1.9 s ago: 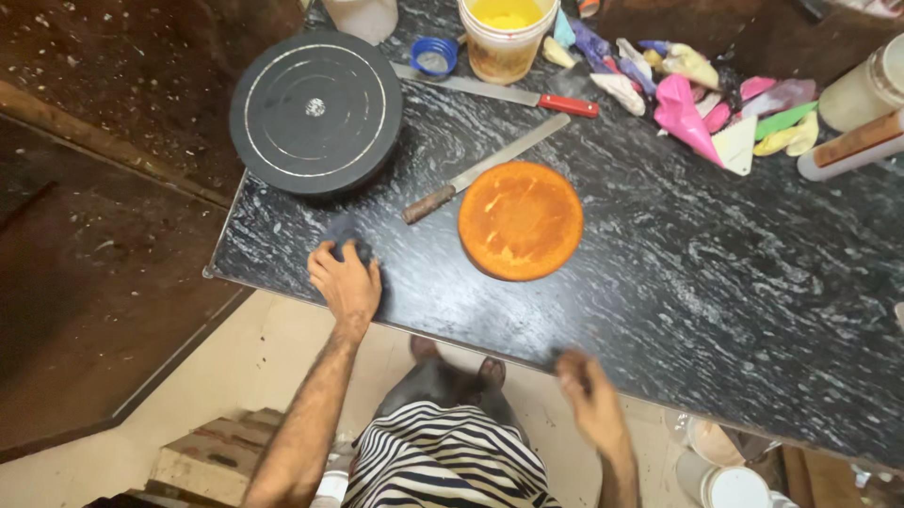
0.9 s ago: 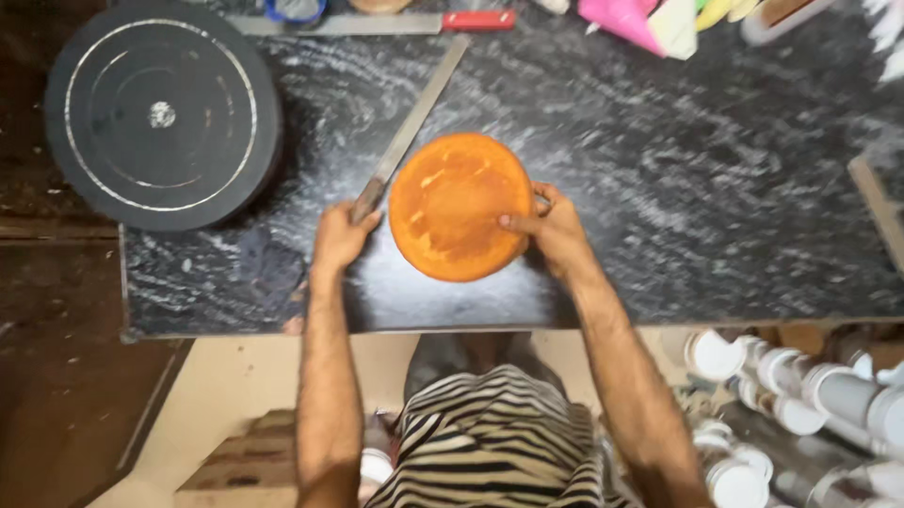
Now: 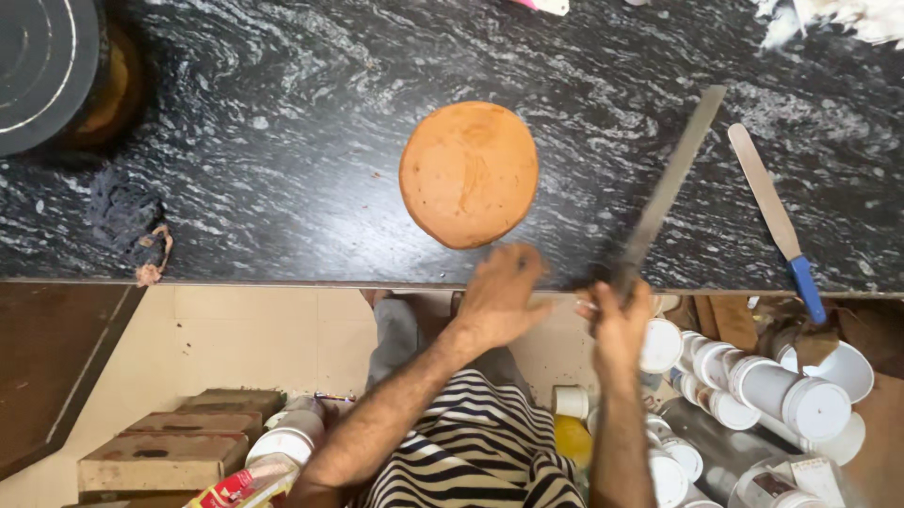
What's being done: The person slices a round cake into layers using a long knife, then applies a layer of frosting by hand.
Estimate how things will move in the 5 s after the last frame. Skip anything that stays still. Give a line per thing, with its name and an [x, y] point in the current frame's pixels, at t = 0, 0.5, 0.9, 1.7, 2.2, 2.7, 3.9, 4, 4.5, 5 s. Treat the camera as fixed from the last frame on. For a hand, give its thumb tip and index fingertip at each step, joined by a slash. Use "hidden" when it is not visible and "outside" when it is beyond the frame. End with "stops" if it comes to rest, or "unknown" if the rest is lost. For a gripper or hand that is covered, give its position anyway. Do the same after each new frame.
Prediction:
round sponge cake: [469, 174] [469, 174] [424, 203] [474, 188] [466, 196] [478, 195] [443, 219] [442, 224] [443, 236] [418, 224]
long knife with wooden handle: [667, 195] [609, 230] [502, 235] [511, 231] [502, 193] [514, 194] [478, 250] [475, 253] [471, 274] [443, 279]
left hand: [546, 320]/[550, 275] [384, 227]/[320, 156] [421, 137]/[387, 111] [466, 179]/[423, 130] [456, 180]/[437, 134] [458, 181]/[435, 134] [453, 182]/[430, 139] [453, 183]/[429, 139] [406, 185]/[378, 155] [367, 197]/[354, 174]
right hand: [598, 286]/[610, 274] [589, 321]/[601, 310] [497, 328]/[510, 312] [525, 304]/[507, 316] [512, 252]/[498, 268] [520, 252]/[505, 268] [493, 303]/[484, 322] [490, 296]/[482, 317] [491, 316]/[483, 336] [476, 328]/[471, 346]

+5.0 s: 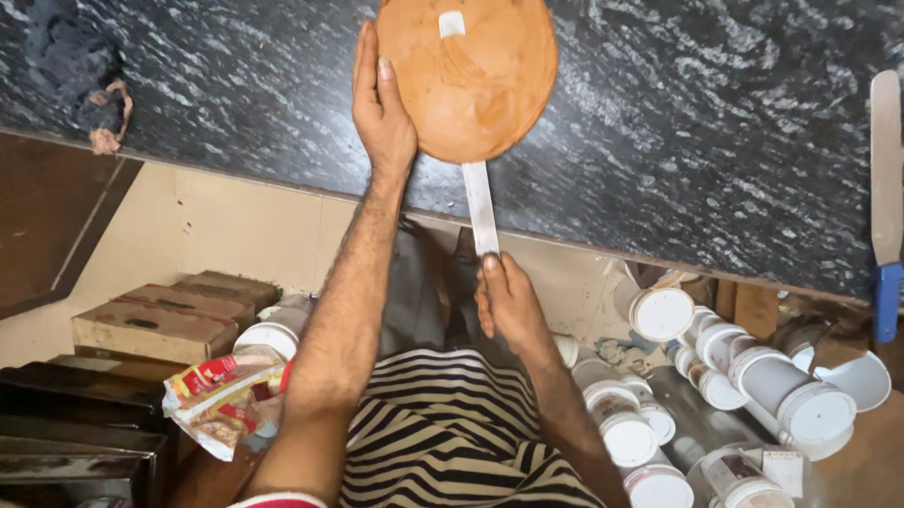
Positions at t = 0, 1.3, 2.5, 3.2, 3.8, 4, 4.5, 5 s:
round sponge cake: [468, 68] [458, 58] [467, 65] outside [382, 48] [387, 43] [405, 56] [403, 53]
long knife with wooden handle: [477, 183] [558, 151] [670, 138] stops
thin brown cake slice: hidden hidden [493, 91] [661, 178] [642, 200] [614, 199] [608, 217] [615, 240]
left hand: [383, 65]/[370, 29] [383, 58]/[360, 18] [399, 93]/[362, 71] [458, 27]/outside [476, 92]/outside [488, 83]/outside [447, 49]/outside [486, 114]/[502, 49]
right hand: [488, 254]/[478, 273] [570, 246]/[545, 263] [516, 125]/[544, 120] [665, 190]/[680, 174] [656, 209]/[668, 201] [633, 206]/[642, 201] [637, 219]/[648, 211] [650, 253]/[666, 219]

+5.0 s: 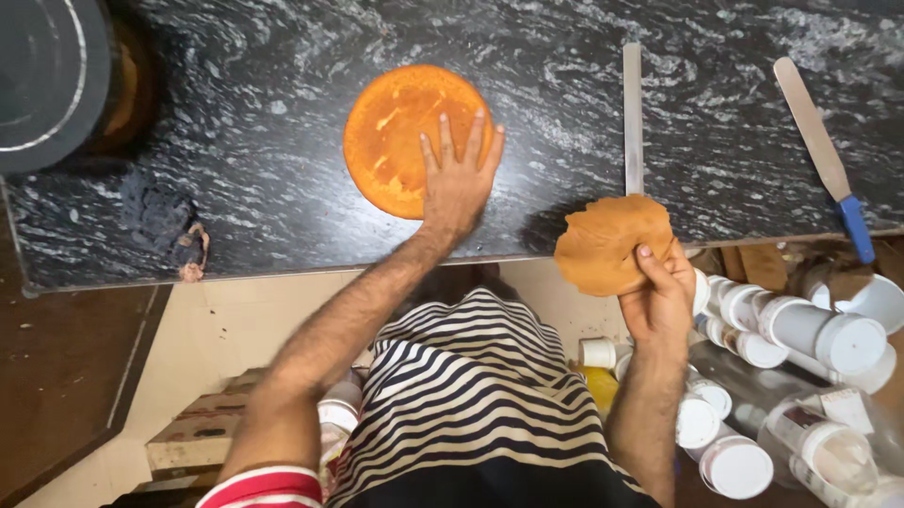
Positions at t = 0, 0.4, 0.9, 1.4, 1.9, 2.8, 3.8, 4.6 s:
round sponge cake: [418, 141] [325, 78] [365, 150] [415, 173] [422, 151] [442, 166] [429, 154] [442, 165]
palette knife with blue handle: [825, 159] [825, 159] [825, 159] [825, 159] [872, 151] [796, 157] [846, 112] [903, 140]
thin brown cake slice: [613, 244] [644, 248] [605, 234] [552, 213] stops
left hand: [488, 171]/[491, 123] [343, 87]/[292, 12] [310, 121]/[268, 88] [429, 156]/[380, 105] [437, 137]/[371, 100] [473, 140]/[402, 107] [444, 142]/[379, 109] [453, 146]/[385, 116]
right hand: [643, 248]/[649, 219] [668, 255]/[666, 211] [623, 234]/[625, 197] [688, 231]/[717, 218] [868, 201]/[893, 186] [788, 206]/[788, 164] [843, 142]/[863, 112] [897, 185]/outside

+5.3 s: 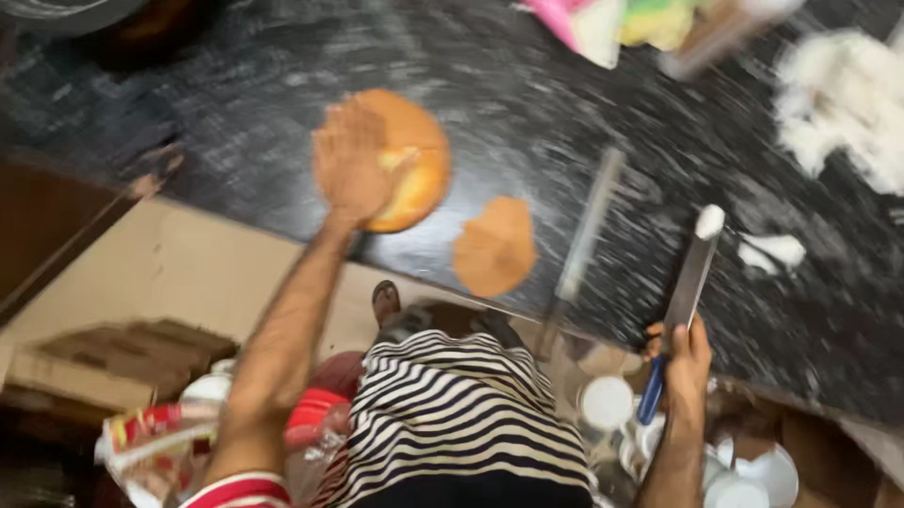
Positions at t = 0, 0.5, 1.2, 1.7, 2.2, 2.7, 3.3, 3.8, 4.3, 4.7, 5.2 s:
round sponge cake: [387, 161] [344, 170] stops
long knife with wooden handle: [581, 254] [581, 254] [581, 254] [581, 254] [581, 254] [581, 254] [581, 254] [581, 254] [562, 238] [511, 244] [486, 310]
palette knife with blue handle: [682, 310] [372, 183] [407, 177] [358, 186] [332, 220] [383, 172] [349, 209] [628, 276] [632, 304] stops
thin brown cake slice: [494, 247] [494, 247] [494, 247] [494, 247] [494, 247] [494, 247] [494, 247] [461, 242] [465, 243] [470, 235] [478, 242]
left hand: [406, 160]/[377, 119] [258, 189]/[250, 168] [237, 187]/[243, 167] [252, 186]/[246, 170] [245, 196]/[235, 179] [241, 196]/[239, 179] [246, 197]/[244, 178] [424, 256]/[411, 226] [467, 240]/[455, 227] [464, 248]/[457, 234] [464, 244]/[459, 243]
right hand: [675, 319]/[676, 295] [363, 212]/[360, 183] [384, 211]/[380, 182] [357, 233]/[349, 206] [338, 252]/[329, 227] [374, 209]/[372, 180] [347, 251]/[341, 221] [600, 296]/[618, 275] [530, 319]/[552, 293] [503, 329]/[516, 322] [475, 390]/[489, 380]

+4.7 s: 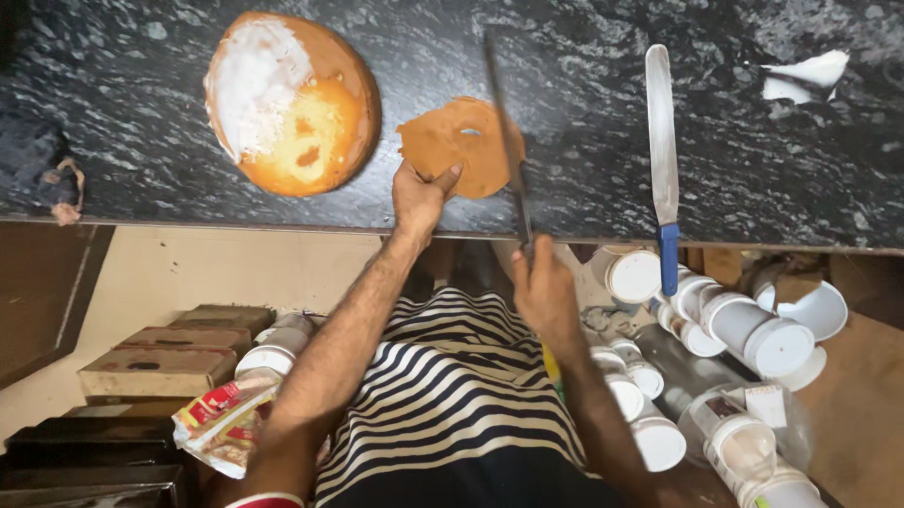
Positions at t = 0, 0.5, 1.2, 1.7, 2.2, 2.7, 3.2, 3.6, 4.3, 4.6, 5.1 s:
round sponge cake: [291, 103] [291, 103] [291, 103] [291, 103] [291, 103] [291, 103] [291, 103] [291, 103] [291, 103] [291, 103] [270, 127]
long knife with wooden handle: [510, 148] [496, 230] [598, 119] [587, 150] stops
thin brown cake slice: [460, 147] [467, 155] [496, 127] [469, 124] [450, 133] [270, 160] [208, 105] [203, 92] [201, 89] [190, 96] [180, 97]
triangular piece of cake crust: hidden hidden [439, 162] [410, 174] [405, 190] [401, 208] stops
left hand: [456, 165]/[445, 149] [455, 161]/[449, 160] [444, 175]/[439, 174] [378, 201]/[346, 174] [346, 185]/[329, 152] [257, 168]/[264, 156] [197, 140]/[182, 142] [237, 162]/[200, 113] [257, 185]/[202, 107] [235, 196]/[194, 137] [130, 208]/[100, 181]
right hand: [518, 251]/[531, 240] [499, 320]/[512, 306] [554, 191]/[589, 163] [487, 135]/[501, 119] [462, 147]/[475, 135] [298, 161]/[284, 119] [234, 73]/[239, 58] [223, 164]/[207, 92] [217, 171]/[212, 90] [226, 133]/[217, 88] [203, 145]/[158, 105]

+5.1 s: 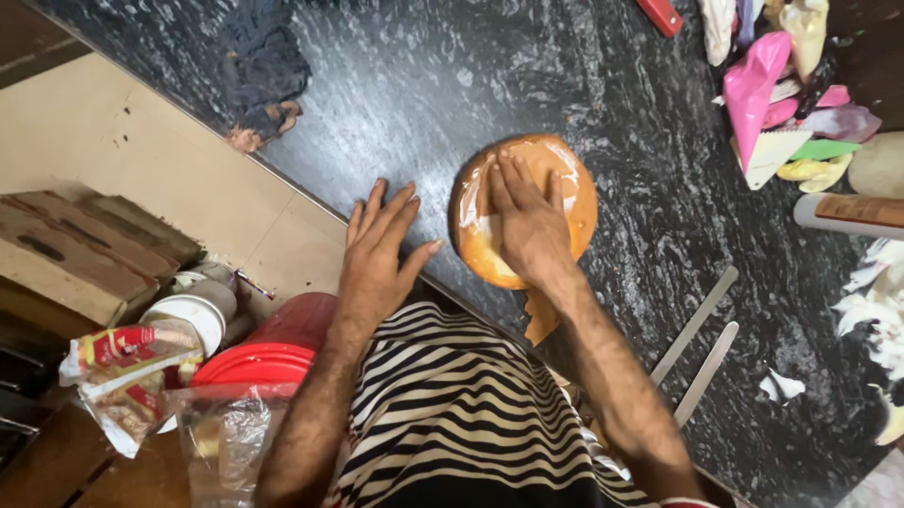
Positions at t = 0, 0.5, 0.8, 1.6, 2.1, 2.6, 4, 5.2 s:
round sponge cake: [524, 210] [530, 221] [550, 216] [521, 189] [516, 188] [524, 206] [500, 197] [497, 203]
long knife with wooden handle: [682, 343] [682, 343] [682, 343] [682, 343] [682, 343] [688, 322] [557, 250] [549, 249]
thin brown cake slice: [520, 174] [535, 193] [583, 196] hidden hidden hidden hidden hidden
triangular piece of cake crust: [541, 316] [541, 316] [565, 314] [643, 308] [674, 328] stops
left hand: [438, 244]/[420, 200] [482, 241]/[452, 207] [556, 237]/[529, 207] [607, 230]/[617, 176] [601, 232]/[616, 188] [618, 228]/[623, 179] [601, 192]/[592, 164] [593, 185]/[576, 157]
right hand: [499, 212]/[493, 162] [619, 244]/[622, 211] [553, 339]/[598, 297] [602, 306]/[650, 291] [651, 346]/[689, 334] [643, 391]/[677, 375] [560, 310]/[570, 303] [543, 336]/[554, 324]

